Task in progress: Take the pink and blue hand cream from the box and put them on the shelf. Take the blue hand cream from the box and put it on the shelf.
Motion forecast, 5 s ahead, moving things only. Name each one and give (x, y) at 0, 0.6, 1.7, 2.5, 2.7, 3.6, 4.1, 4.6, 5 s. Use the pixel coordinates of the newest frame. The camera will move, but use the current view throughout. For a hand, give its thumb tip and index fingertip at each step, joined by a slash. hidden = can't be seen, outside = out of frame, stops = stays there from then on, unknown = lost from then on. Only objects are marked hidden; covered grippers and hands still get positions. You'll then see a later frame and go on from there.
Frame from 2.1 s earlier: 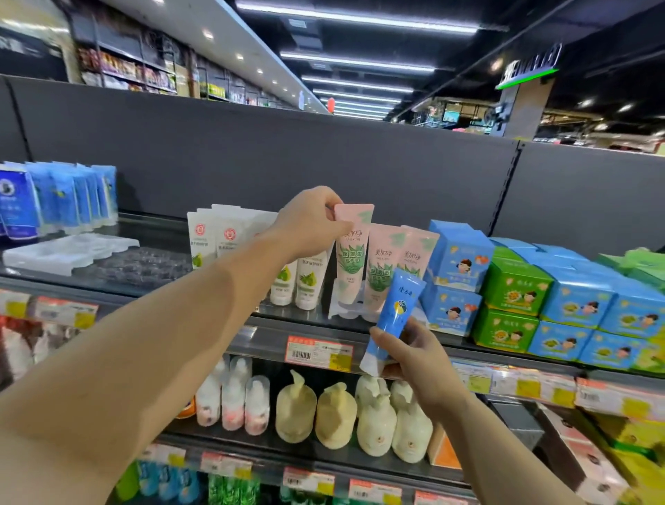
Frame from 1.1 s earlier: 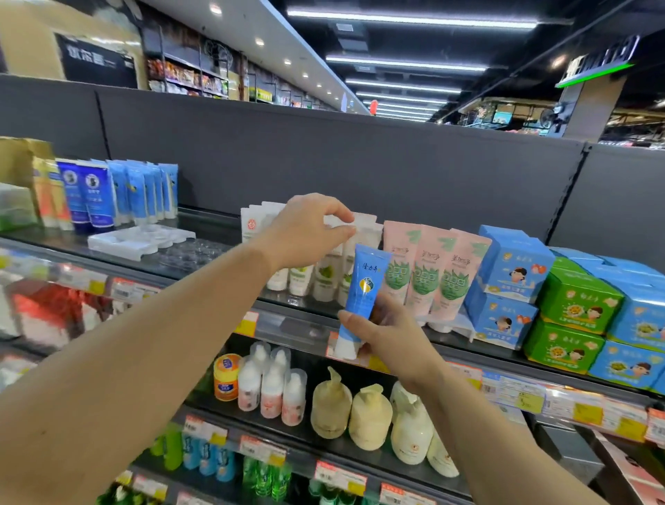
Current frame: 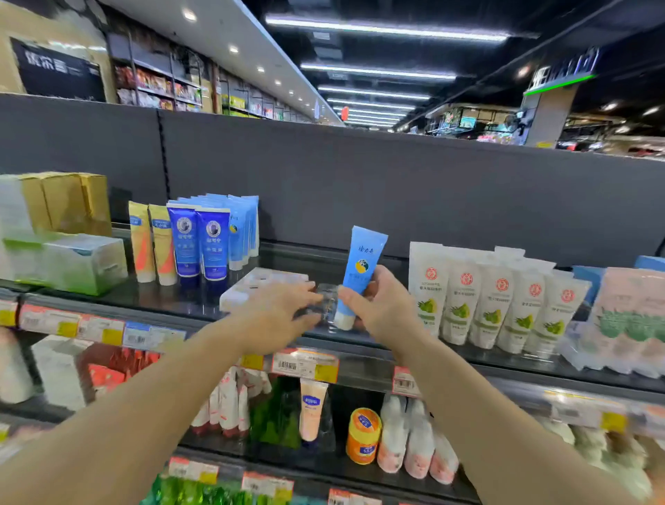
light blue hand cream tube: (359, 274) (349, 250) (330, 259) (335, 260) (334, 260) (334, 257) (344, 256) stops
left hand: (319, 309)/(325, 297) (326, 335)/(328, 305) (331, 335)/(336, 305) (339, 339)/(342, 309) (337, 336)/(341, 305) (283, 304)/(286, 280) outside outside outside
right hand: (338, 288)/(347, 278) (329, 257)/(340, 249) (312, 269)/(328, 253) (320, 272)/(333, 256) (319, 272)/(335, 255) (316, 273)/(336, 255) outside outside outside

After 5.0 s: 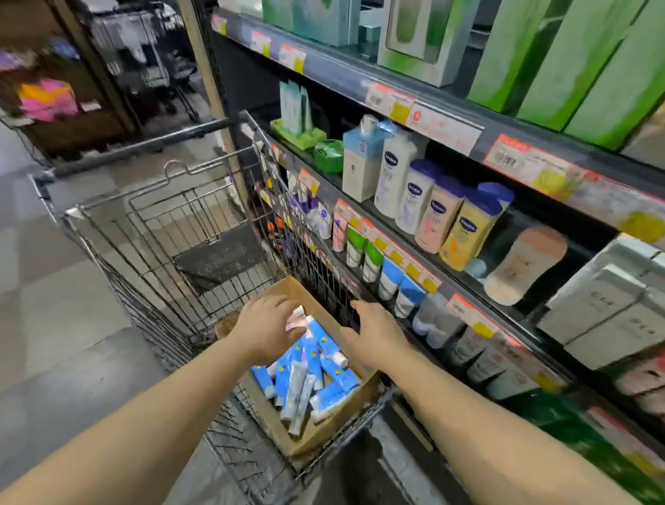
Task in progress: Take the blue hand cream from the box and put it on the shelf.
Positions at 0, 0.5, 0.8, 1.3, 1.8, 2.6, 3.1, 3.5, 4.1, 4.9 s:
light blue hand cream tube: hidden hidden (283, 365) (282, 361) (292, 372) (291, 346) (426, 297) outside hidden hidden
light blue hand cream tube: (328, 396) (328, 396) (328, 396) (329, 395) (344, 374) (340, 372) (454, 353) outside hidden hidden
left hand: (306, 324)/(301, 300) (278, 366)/(277, 348) (286, 396)/(282, 382) (300, 386)/(290, 383) (301, 390)/(298, 393) (307, 354)/(309, 351) (435, 298)/(441, 307) outside unknown
right hand: (342, 323)/(354, 297) (328, 358)/(342, 350) (317, 379)/(331, 372) (301, 392)/(315, 381) (319, 366)/(330, 367) (315, 364)/(323, 362) (409, 352)/(424, 341) outside unknown

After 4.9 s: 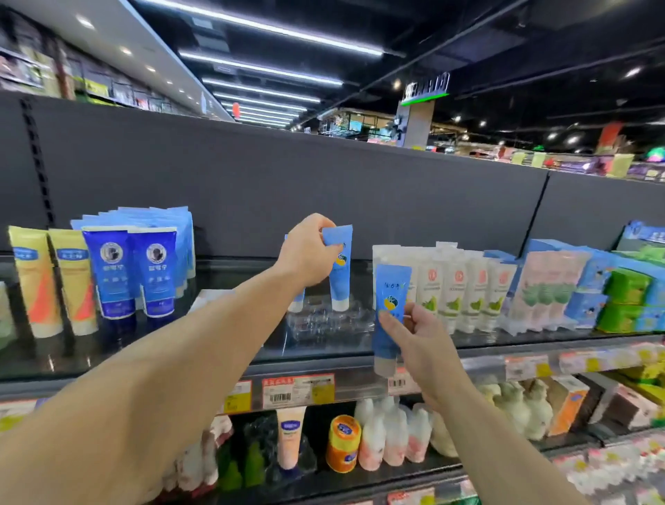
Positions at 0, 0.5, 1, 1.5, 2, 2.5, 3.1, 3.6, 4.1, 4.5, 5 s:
light blue hand cream tube: (340, 267) (384, 253) (389, 253) (383, 255) (379, 259) stops
light blue hand cream tube: (390, 315) (383, 327) (380, 333) (379, 333) (380, 332) (377, 305) (355, 272) (337, 261) (343, 271) (347, 271) (352, 272)
left hand: (335, 244)/(334, 234) (350, 236)/(351, 230) (356, 240)/(355, 232) (356, 242)/(357, 233) (355, 247)/(352, 237) (352, 234)/(348, 224) (354, 241)/(348, 242) (335, 230)/(331, 234) (343, 242)/(336, 247) (341, 241)/(334, 242) (283, 238)/(272, 230)
right hand: (381, 309)/(379, 310) (359, 318)/(360, 313) (353, 325)/(350, 319) (354, 325)/(353, 318) (356, 321)/(357, 320) (356, 300)/(354, 297) (340, 287)/(342, 271) (333, 328)/(330, 308) (336, 329)/(324, 322) (336, 330)/(326, 322) (280, 331)/(268, 324)

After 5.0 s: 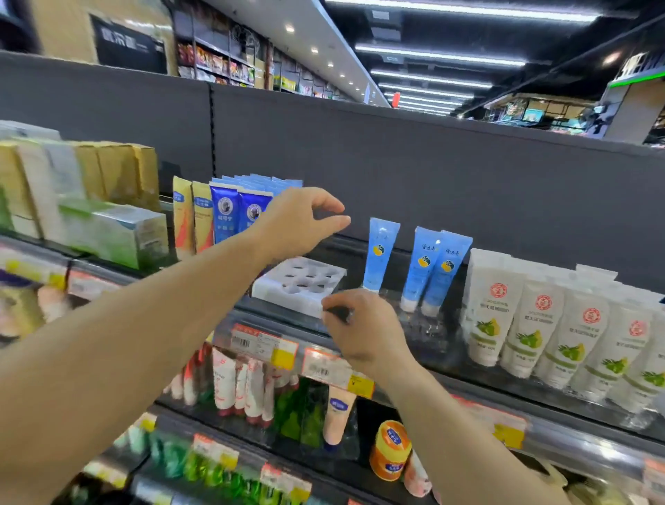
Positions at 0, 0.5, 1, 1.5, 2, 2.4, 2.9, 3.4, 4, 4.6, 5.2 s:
light blue hand cream tube: hidden hidden outside outside outside outside outside outside outside (59, 502) (382, 345)
light blue hand cream tube: hidden hidden outside outside outside outside outside outside outside (40, 436) (312, 282)
left hand: (349, 217)/(343, 208) outside outside outside outside outside outside outside outside (38, 412)/(18, 404) (325, 252)/(325, 245)
right hand: (326, 308)/(320, 298) outside outside outside outside outside outside outside outside outside (352, 341)/(368, 335)

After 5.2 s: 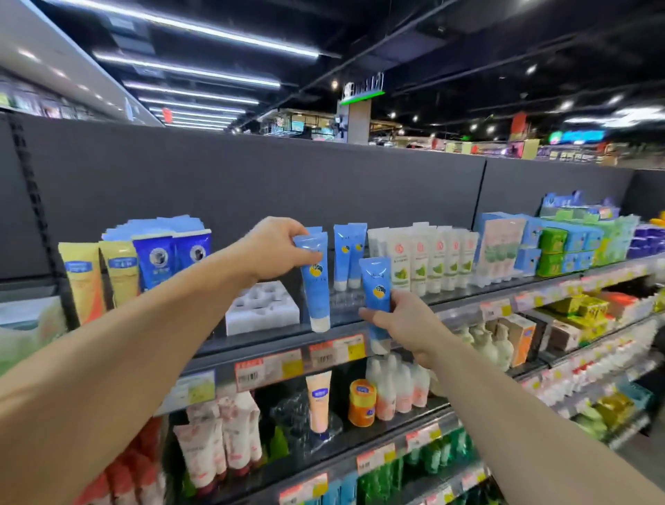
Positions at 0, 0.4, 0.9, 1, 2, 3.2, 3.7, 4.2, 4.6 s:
light blue hand cream tube: (378, 300) (377, 270) (365, 258) (364, 259) (361, 263) (312, 253) (323, 249) (360, 251) (365, 252)
light blue hand cream tube: (316, 280) (330, 260) (333, 248) (333, 249) (329, 257) (338, 258) stops
left hand: (319, 253)/(313, 249) (333, 235)/(329, 232) (333, 217)/(333, 223) (332, 218)/(334, 223) (330, 222)/(328, 230) (313, 227)/(312, 228) (323, 221)/(324, 223) (362, 224)/(360, 230) (369, 223)/(366, 229)
right hand: (359, 308)/(363, 301) (360, 273)/(364, 265) (350, 259)/(353, 253) (349, 259)/(353, 253) (349, 263)/(350, 252) (313, 289)/(321, 270) (324, 306)/(329, 302) (368, 294)/(361, 303) (372, 295)/(370, 306)

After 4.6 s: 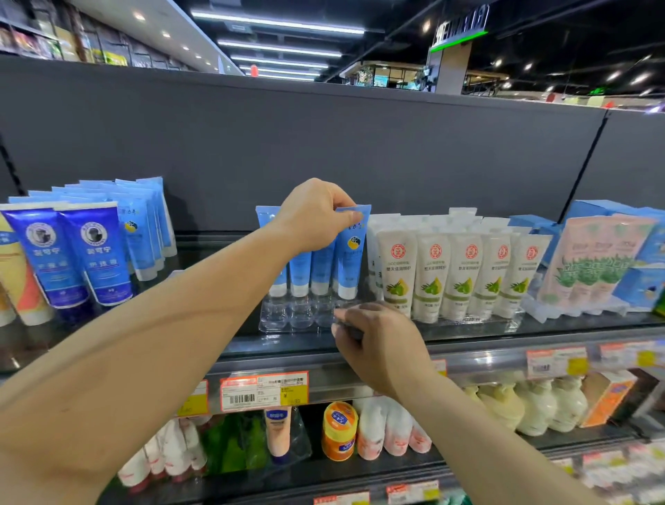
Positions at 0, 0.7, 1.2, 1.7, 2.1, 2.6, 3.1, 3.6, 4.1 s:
left hand: (357, 209)/(354, 218) (348, 211)/(346, 214) (315, 247)/(307, 240) (16, 392)/(32, 363) unknown
right hand: (337, 321)/(339, 333) (335, 317)/(331, 307) (309, 314)/(306, 298) (32, 387)/(53, 370) unknown

